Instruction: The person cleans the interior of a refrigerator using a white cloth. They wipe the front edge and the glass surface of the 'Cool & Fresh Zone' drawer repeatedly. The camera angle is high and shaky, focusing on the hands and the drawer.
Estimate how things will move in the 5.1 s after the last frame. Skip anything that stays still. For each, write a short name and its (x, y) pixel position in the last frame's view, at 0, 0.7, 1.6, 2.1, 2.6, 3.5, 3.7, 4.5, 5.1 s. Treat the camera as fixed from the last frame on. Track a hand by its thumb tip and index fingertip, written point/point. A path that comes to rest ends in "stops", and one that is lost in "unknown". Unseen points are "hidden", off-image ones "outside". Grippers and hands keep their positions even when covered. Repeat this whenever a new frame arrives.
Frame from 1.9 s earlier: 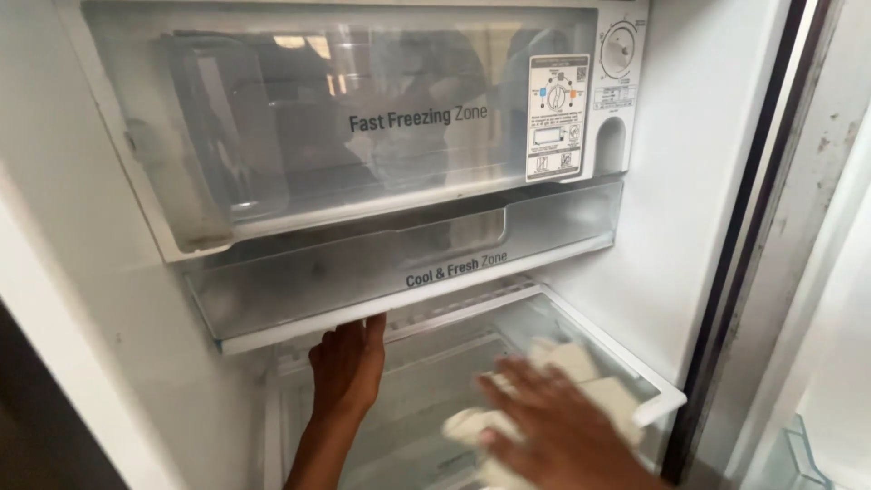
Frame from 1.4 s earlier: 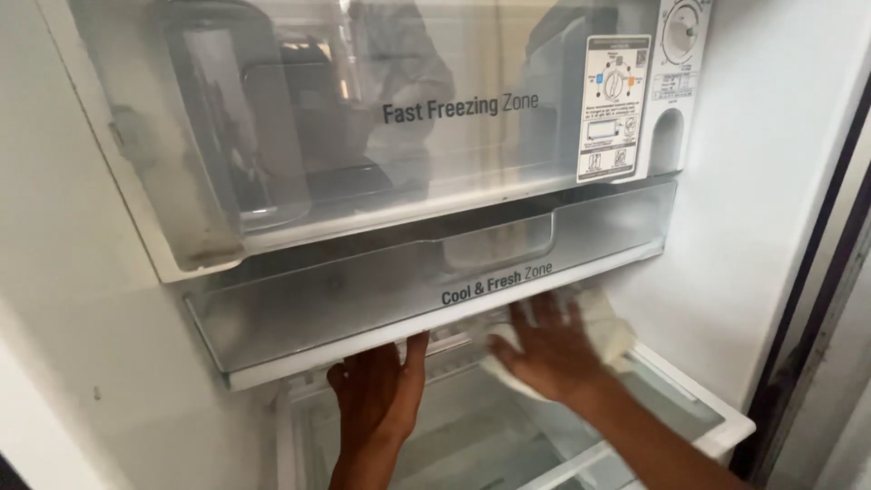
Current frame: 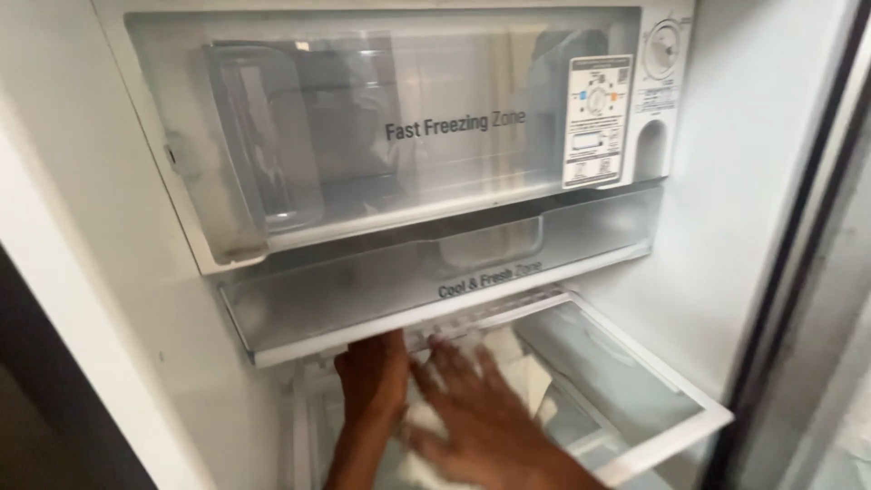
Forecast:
white cloth: (476, 406) (595, 360) (609, 369) (476, 379) (615, 391) (534, 427) (593, 375) (524, 449) (491, 365)
left hand: (400, 328)/(388, 330) (419, 326)/(384, 318) (409, 324)/(389, 322) (398, 339)/(377, 327) (399, 341)/(378, 328) (390, 341)/(385, 329) (401, 330)/(379, 325) (400, 340)/(391, 337) (405, 330)/(378, 326)
right hand: (410, 432)/(423, 360) (539, 353)/(541, 310) (552, 362)/(549, 318) (493, 343)/(496, 293) (565, 385)/(560, 338) (482, 431)/(474, 367) (543, 370)/(547, 316) (467, 473)/(460, 415) (414, 383)/(439, 317)

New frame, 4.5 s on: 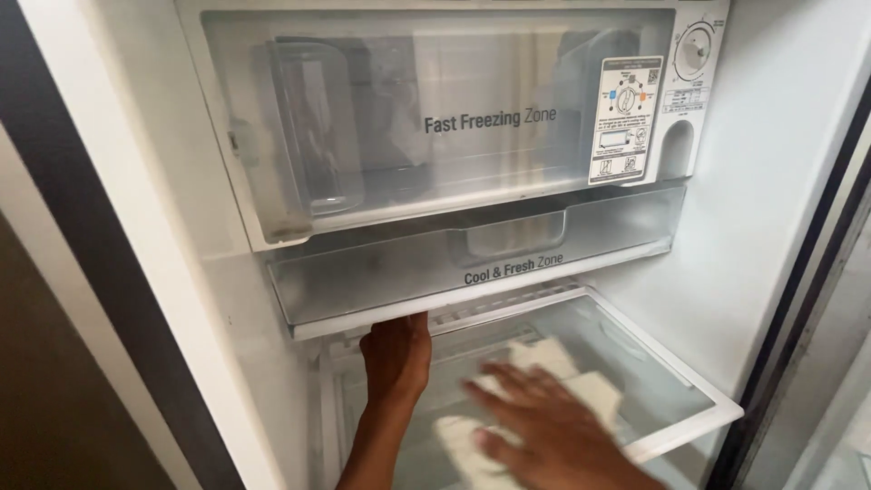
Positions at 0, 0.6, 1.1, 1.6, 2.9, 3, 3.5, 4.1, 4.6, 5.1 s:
white cloth: (531, 412) (503, 339) (608, 405) (515, 330) (474, 376) (477, 413) (604, 342) (493, 356) (618, 381) (576, 323)
left hand: (420, 312)/(412, 310) (425, 303)/(400, 299) (416, 308)/(401, 306) (425, 303)/(397, 296) (413, 305)/(393, 301) (409, 306)/(394, 305) (422, 302)/(397, 302) (424, 312)/(406, 291) (425, 311)/(412, 304) (440, 299)/(421, 318)
right hand: (479, 429)/(473, 381) (432, 352)/(456, 294) (550, 407)/(537, 360) (443, 333)/(467, 292) (403, 397)/(415, 344) (418, 441)/(425, 384) (553, 341)/(558, 302) (428, 369)/(443, 315) (554, 385)/(576, 315) (530, 317)/(556, 280)

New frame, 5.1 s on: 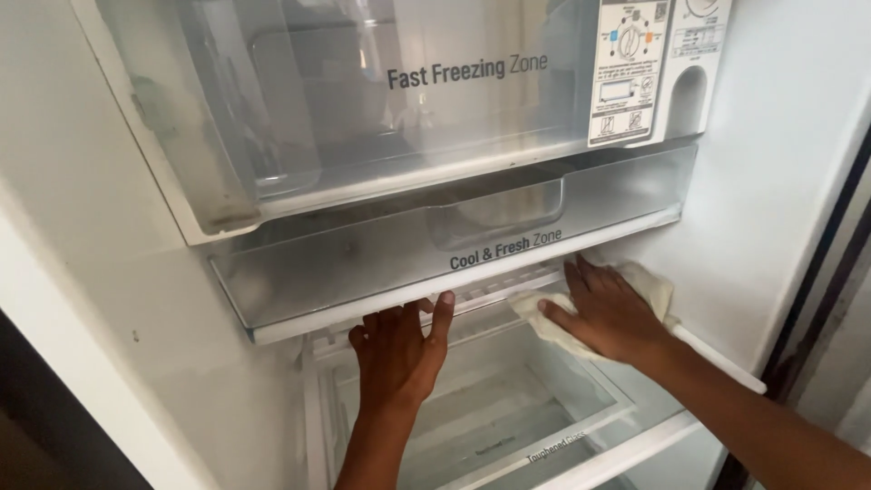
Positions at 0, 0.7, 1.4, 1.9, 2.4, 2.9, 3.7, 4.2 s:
white cloth: (599, 310) (638, 358) (592, 304) (586, 331) (560, 377) (552, 313) (552, 361) (596, 353)
left hand: (449, 297)/(428, 317) (425, 313)/(417, 312) (435, 299)/(420, 320) (431, 306)/(418, 327) (430, 313)/(421, 334) (444, 317)/(422, 334) (431, 318)/(424, 339) (440, 325)/(426, 347)
right hand: (548, 307)/(573, 263) (574, 361)/(599, 312) (534, 299)/(574, 254) (531, 340)/(550, 290) (532, 371)/(556, 322) (518, 301)/(567, 261) (528, 363)/(541, 314) (570, 358)/(584, 316)

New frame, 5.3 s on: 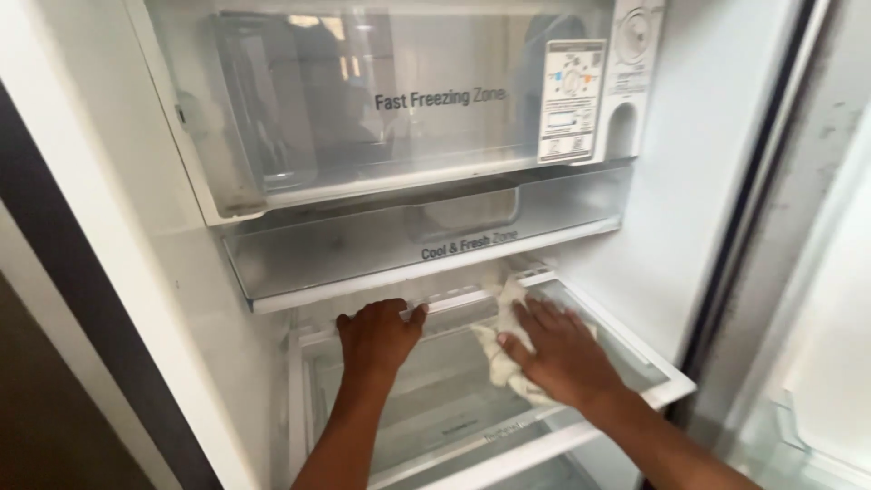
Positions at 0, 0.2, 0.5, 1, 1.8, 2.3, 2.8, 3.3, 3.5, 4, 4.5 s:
white cloth: (528, 344) (547, 370) (542, 350) (519, 304) (524, 370) (482, 337) (470, 307) (486, 383) (501, 382) (492, 319) (497, 325)
left hand: (422, 308)/(405, 319) (422, 309)/(406, 312) (421, 308)/(408, 313) (418, 305)/(407, 320) (430, 301)/(412, 324) (421, 304)/(405, 323) (415, 298)/(400, 321) (419, 298)/(399, 323) (416, 295)/(400, 326) (418, 294)/(395, 297) (397, 300)/(392, 292)
right hand: (506, 337)/(519, 304) (521, 367)/(544, 326) (516, 342)/(547, 304) (498, 294)/(512, 264) (512, 368)/(528, 331) (460, 319)/(495, 279) (439, 292)/(456, 264) (465, 373)/(469, 332) (478, 379)/(484, 334) (463, 307)/(483, 269) (480, 321)/(491, 291)

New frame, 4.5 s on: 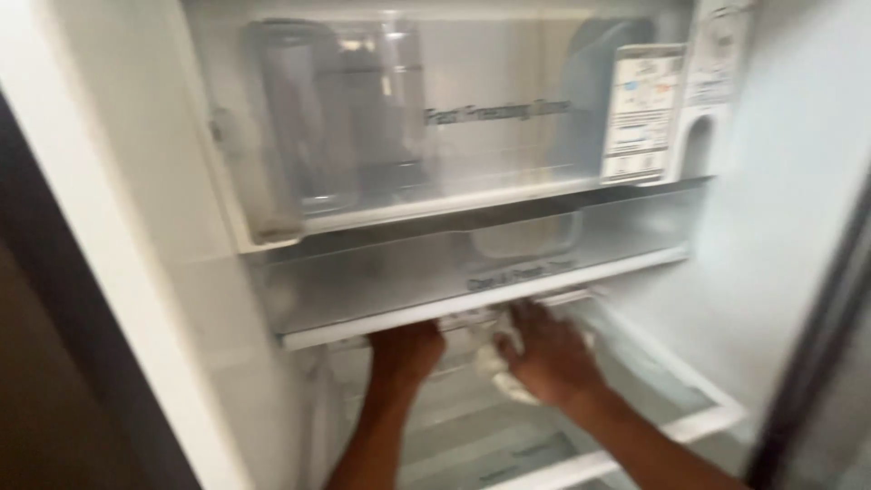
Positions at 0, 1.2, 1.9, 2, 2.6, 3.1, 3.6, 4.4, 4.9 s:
white cloth: (533, 354) (600, 343) (576, 441) (646, 444) (607, 353) (511, 371) (531, 360) (558, 345) (581, 444)
left hand: (427, 322)/(422, 313) (434, 336)/(432, 331) (439, 342)/(445, 342) (441, 341)/(447, 340) (438, 339)/(440, 344) (438, 346)/(438, 344) (445, 334)/(447, 340) (443, 341)/(444, 350) (454, 322)/(441, 344)
right hand: (515, 348)/(527, 316) (573, 338)/(580, 303) (549, 434)/(539, 381) (607, 425)/(600, 375) (581, 343)/(594, 308) (472, 346)/(500, 310) unknown

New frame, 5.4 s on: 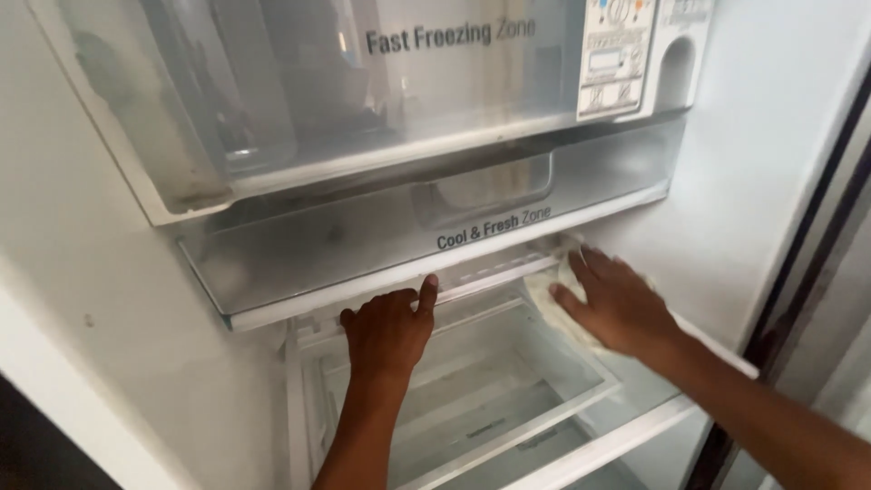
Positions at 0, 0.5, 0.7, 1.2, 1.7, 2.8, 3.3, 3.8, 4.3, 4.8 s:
white cloth: (585, 299) (577, 294) (572, 321) (575, 331) (558, 289) (567, 402) (518, 335) (491, 294) (492, 400) (507, 421)
left hand: (431, 282)/(414, 306) (427, 299)/(411, 310) (428, 299)/(411, 312) (428, 304)/(413, 310) (428, 306)/(414, 308) (437, 311)/(421, 306) (432, 314)/(416, 310) (416, 310)/(414, 321) stops
right hand: (556, 293)/(576, 255) (547, 285)/(565, 249) (548, 315)/(567, 278) (546, 325)/(567, 284) (521, 273)/(546, 231) (534, 392)/(556, 335) (480, 319)/(506, 269) (454, 275)/(468, 249) (452, 406)/(458, 343) (464, 410)/(473, 352)

